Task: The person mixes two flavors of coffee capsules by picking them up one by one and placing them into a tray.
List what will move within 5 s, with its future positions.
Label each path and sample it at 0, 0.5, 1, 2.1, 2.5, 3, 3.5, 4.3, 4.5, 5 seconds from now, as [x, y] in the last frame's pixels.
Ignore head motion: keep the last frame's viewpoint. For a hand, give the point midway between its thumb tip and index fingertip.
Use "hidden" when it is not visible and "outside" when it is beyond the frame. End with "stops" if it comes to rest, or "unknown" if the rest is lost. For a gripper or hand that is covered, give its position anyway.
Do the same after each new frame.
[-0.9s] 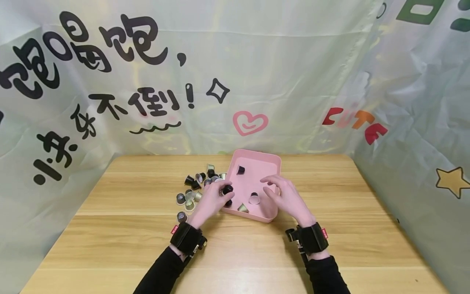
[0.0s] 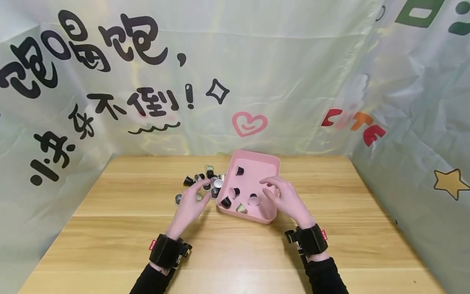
dark gray coffee capsule: [180, 219] [180, 219] [180, 219] [180, 219] [180, 218] [182, 214] [184, 205] [186, 193] stops
left hand: [214, 188] [198, 194] [193, 209] [191, 218] [186, 224] [190, 221] [194, 210] [194, 194] [194, 193] [197, 192]

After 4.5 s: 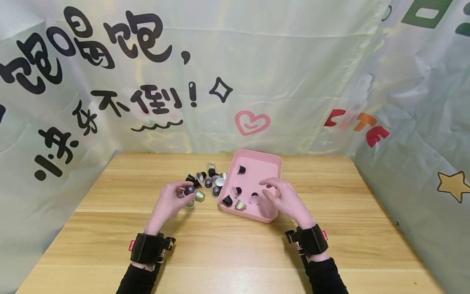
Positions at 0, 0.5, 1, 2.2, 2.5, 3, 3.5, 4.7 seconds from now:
dark gray coffee capsule: [189, 191] [192, 189] [205, 189] [230, 195] [233, 195] [234, 195] [235, 196] [247, 208]
left hand: [196, 191] [199, 190] [212, 191] [237, 197] [239, 197] [240, 197] [241, 198] [227, 196]

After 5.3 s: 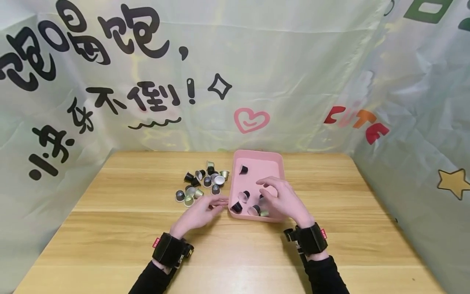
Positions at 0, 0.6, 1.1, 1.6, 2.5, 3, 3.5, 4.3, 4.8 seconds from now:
silver-lidded coffee capsule: [220, 180] [220, 180] [220, 180] [220, 180] [219, 181] [219, 182] [219, 181] [219, 181] [234, 168]
left hand: [229, 204] [203, 188] [198, 187] stops
right hand: [262, 188] [254, 190] [239, 184] [224, 183] [221, 184] [221, 184] [220, 184] [220, 185] [241, 173]

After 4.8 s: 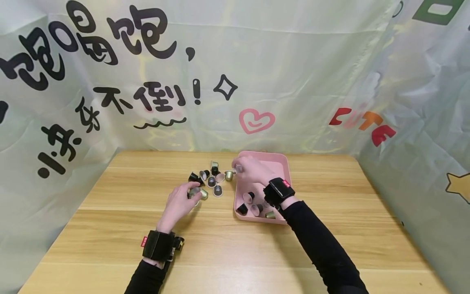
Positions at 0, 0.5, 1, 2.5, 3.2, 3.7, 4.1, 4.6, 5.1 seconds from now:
silver-lidded coffee capsule: [239, 168] [259, 167] [266, 170] [269, 176] stops
dark gray coffee capsule: [218, 190] [218, 190] [218, 190] [218, 190] [218, 190] [220, 191] [220, 192] [218, 196] [217, 201]
left hand: [204, 190] [203, 190] [203, 190] [208, 193] [220, 194] [224, 194] [224, 197] [223, 200] [220, 205]
right hand: [246, 173] [259, 171] [267, 175] [276, 185] stops

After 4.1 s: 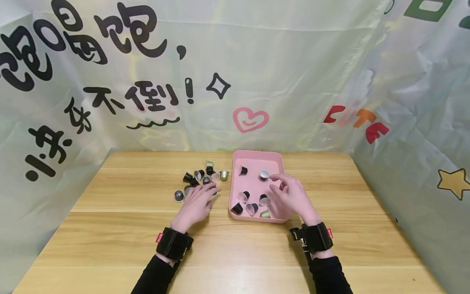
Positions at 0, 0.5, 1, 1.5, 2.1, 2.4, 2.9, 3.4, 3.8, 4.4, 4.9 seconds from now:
dark gray coffee capsule: [214, 192] [213, 196] [211, 201] [209, 208] [209, 208] [209, 206] [211, 200] [217, 193] [222, 192] [241, 186] [240, 180]
left hand: [219, 197] [218, 200] [214, 205] [214, 209] [214, 210] [217, 207] [219, 199] [225, 192] [233, 190] [243, 181] [230, 192]

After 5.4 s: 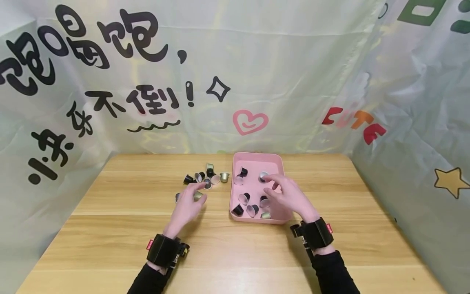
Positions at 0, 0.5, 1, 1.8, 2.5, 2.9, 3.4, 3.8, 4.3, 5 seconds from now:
left hand: [209, 191] [204, 188] [201, 188] [200, 187] [197, 186] [197, 186] [196, 186] [197, 187] [197, 187] [200, 189]
right hand: [268, 185] [257, 180] [243, 174] [230, 171] [230, 176] [231, 177] stops

